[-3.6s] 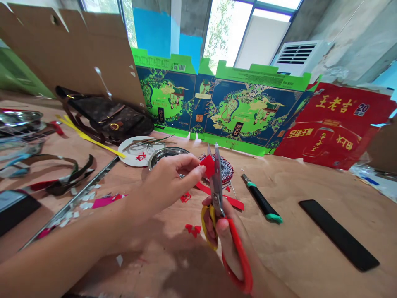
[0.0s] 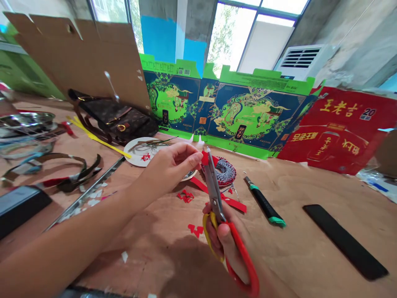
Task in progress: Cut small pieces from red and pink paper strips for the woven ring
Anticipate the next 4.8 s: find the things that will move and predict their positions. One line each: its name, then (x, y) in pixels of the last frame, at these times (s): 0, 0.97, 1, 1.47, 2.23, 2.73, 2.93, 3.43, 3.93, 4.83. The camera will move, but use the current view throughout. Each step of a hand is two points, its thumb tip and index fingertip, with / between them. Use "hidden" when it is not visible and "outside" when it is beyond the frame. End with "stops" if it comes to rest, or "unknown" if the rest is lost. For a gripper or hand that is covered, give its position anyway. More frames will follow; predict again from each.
left hand: (207, 156)/(202, 163) (205, 155)/(201, 161) (205, 155)/(201, 161) (204, 155)/(201, 161) (205, 156)/(202, 162) (207, 161)/(202, 168) (210, 163)/(203, 170) (209, 164)/(204, 171) (209, 164)/(203, 172) (203, 158)/(198, 165)

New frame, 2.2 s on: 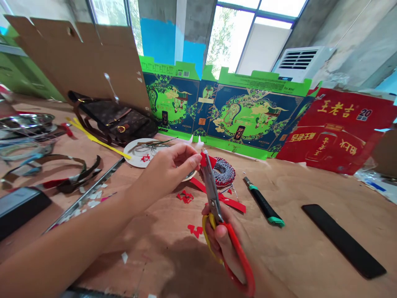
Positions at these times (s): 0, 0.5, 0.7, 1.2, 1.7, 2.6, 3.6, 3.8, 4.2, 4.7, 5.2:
small red paper piece: (207, 161) (210, 160) (209, 159) (210, 159) (210, 160) (207, 161) (212, 168) (212, 168) (211, 168) (206, 165) (207, 164)
left hand: (204, 157)/(201, 163) (206, 161)/(201, 168) (209, 163)/(202, 170) (209, 165)/(203, 171) (208, 165)/(202, 172) (202, 158)/(197, 165) (216, 173)/(211, 177) (216, 173)/(210, 178) (213, 172)/(210, 178) (205, 164)/(207, 171) (206, 164)/(208, 175)

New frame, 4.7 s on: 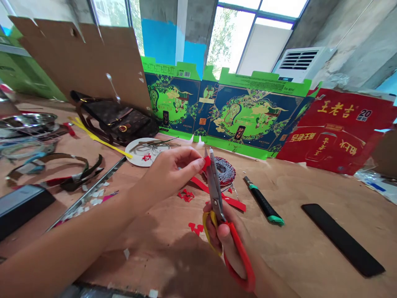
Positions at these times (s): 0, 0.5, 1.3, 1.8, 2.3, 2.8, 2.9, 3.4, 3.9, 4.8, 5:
scissors with red and yellow handles: (220, 215) (220, 214) (220, 215) (218, 216) (218, 217) (219, 216) (219, 216) (236, 191) (242, 192) (270, 182) (272, 181)
small red paper piece: (207, 163) (207, 162) (206, 162) (204, 160) (203, 161) (203, 161) (203, 161) hidden hidden (195, 210) (195, 210)
left hand: (206, 162)/(207, 169) (207, 162)/(209, 173) (207, 162)/(206, 169) (205, 157)/(201, 164) (205, 156)/(201, 166) (205, 157)/(203, 165) (204, 158)/(202, 165) (208, 184)/(201, 190) (197, 211)/(190, 214) (180, 196)/(181, 196) (181, 201)/(179, 198)
right hand: (221, 228)/(203, 215) (221, 224)/(203, 213) (219, 225)/(203, 217) (218, 227)/(203, 219) (219, 227)/(202, 219) (216, 226)/(203, 218) (217, 225)/(204, 218) (238, 198)/(223, 196) (249, 185)/(230, 189) (277, 186)/(257, 176) (279, 182)/(259, 175)

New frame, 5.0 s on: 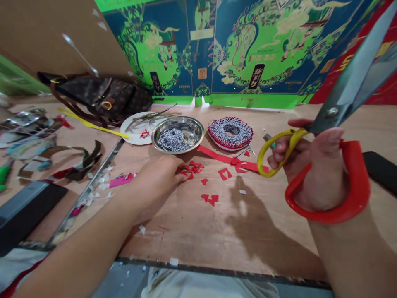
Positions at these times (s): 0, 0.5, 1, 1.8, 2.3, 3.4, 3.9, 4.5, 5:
scissors with red and yellow handles: (323, 127) (320, 126) (328, 124) (379, 113) (351, 120) (346, 120) (344, 125) (359, 121) (363, 122)
left hand: (187, 174)/(186, 171) (188, 167)/(193, 169) (190, 164)/(195, 164) (197, 167)/(200, 167) (196, 176)/(205, 160) (197, 171)/(199, 175) (192, 167)/(195, 169) (249, 175)/(245, 162) (233, 160)/(235, 153)
right hand: (349, 125)/(293, 124) (337, 127)/(292, 126) (344, 122)/(297, 124) (387, 104)/(334, 112) (356, 114)/(315, 120) (350, 116)/(310, 122) (342, 116)/(310, 122) (365, 109)/(321, 125) (372, 108)/(323, 125)

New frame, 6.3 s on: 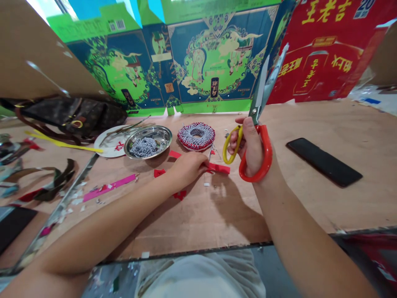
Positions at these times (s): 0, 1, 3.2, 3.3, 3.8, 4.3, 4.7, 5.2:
scissors with red and yellow handles: (253, 123) (232, 131) hidden (253, 153) (249, 155) stops
pile of red paper scraps: (159, 173) (155, 181) (132, 183) stops
steel bowl: (148, 142) (148, 142) (151, 147) (152, 147) (154, 147) (155, 147) (156, 148) (158, 149)
blue-and-white cord bundle: (145, 147) (145, 147) (147, 152) (148, 152) (150, 152) (151, 152) (152, 152) (154, 152)
left hand: (208, 168)/(209, 168) (150, 184)/(156, 187) (139, 155)/(141, 149) (139, 155)/(141, 148) (139, 156)/(140, 143) (140, 158)/(139, 142) stops
right hand: (243, 118)/(240, 128) (229, 127)/(231, 129) unknown

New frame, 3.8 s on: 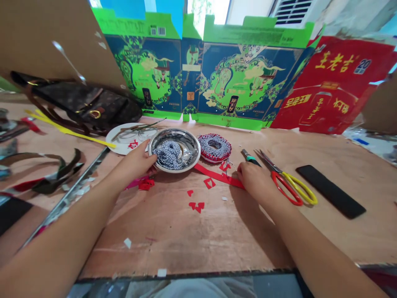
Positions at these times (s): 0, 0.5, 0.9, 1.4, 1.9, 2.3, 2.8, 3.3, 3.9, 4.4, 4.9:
left hand: (160, 158)/(159, 144) (159, 159)/(158, 143) (159, 160)/(157, 142) (159, 159)/(157, 141) (159, 161)/(159, 149) (159, 161)/(158, 147) (159, 160)/(161, 150) (161, 149)/(160, 131) (154, 157)/(169, 146) (152, 150)/(156, 148) (168, 168)/(170, 166)
right hand: (240, 172)/(240, 176) (239, 170)/(238, 172) (270, 188)/(271, 193) (204, 140)/(201, 142) (193, 146)/(189, 148) (188, 156)/(182, 160) (179, 148)/(180, 151) (175, 143)/(175, 146) (183, 132)/(181, 134) (177, 145)/(170, 142) (224, 164)/(218, 163)

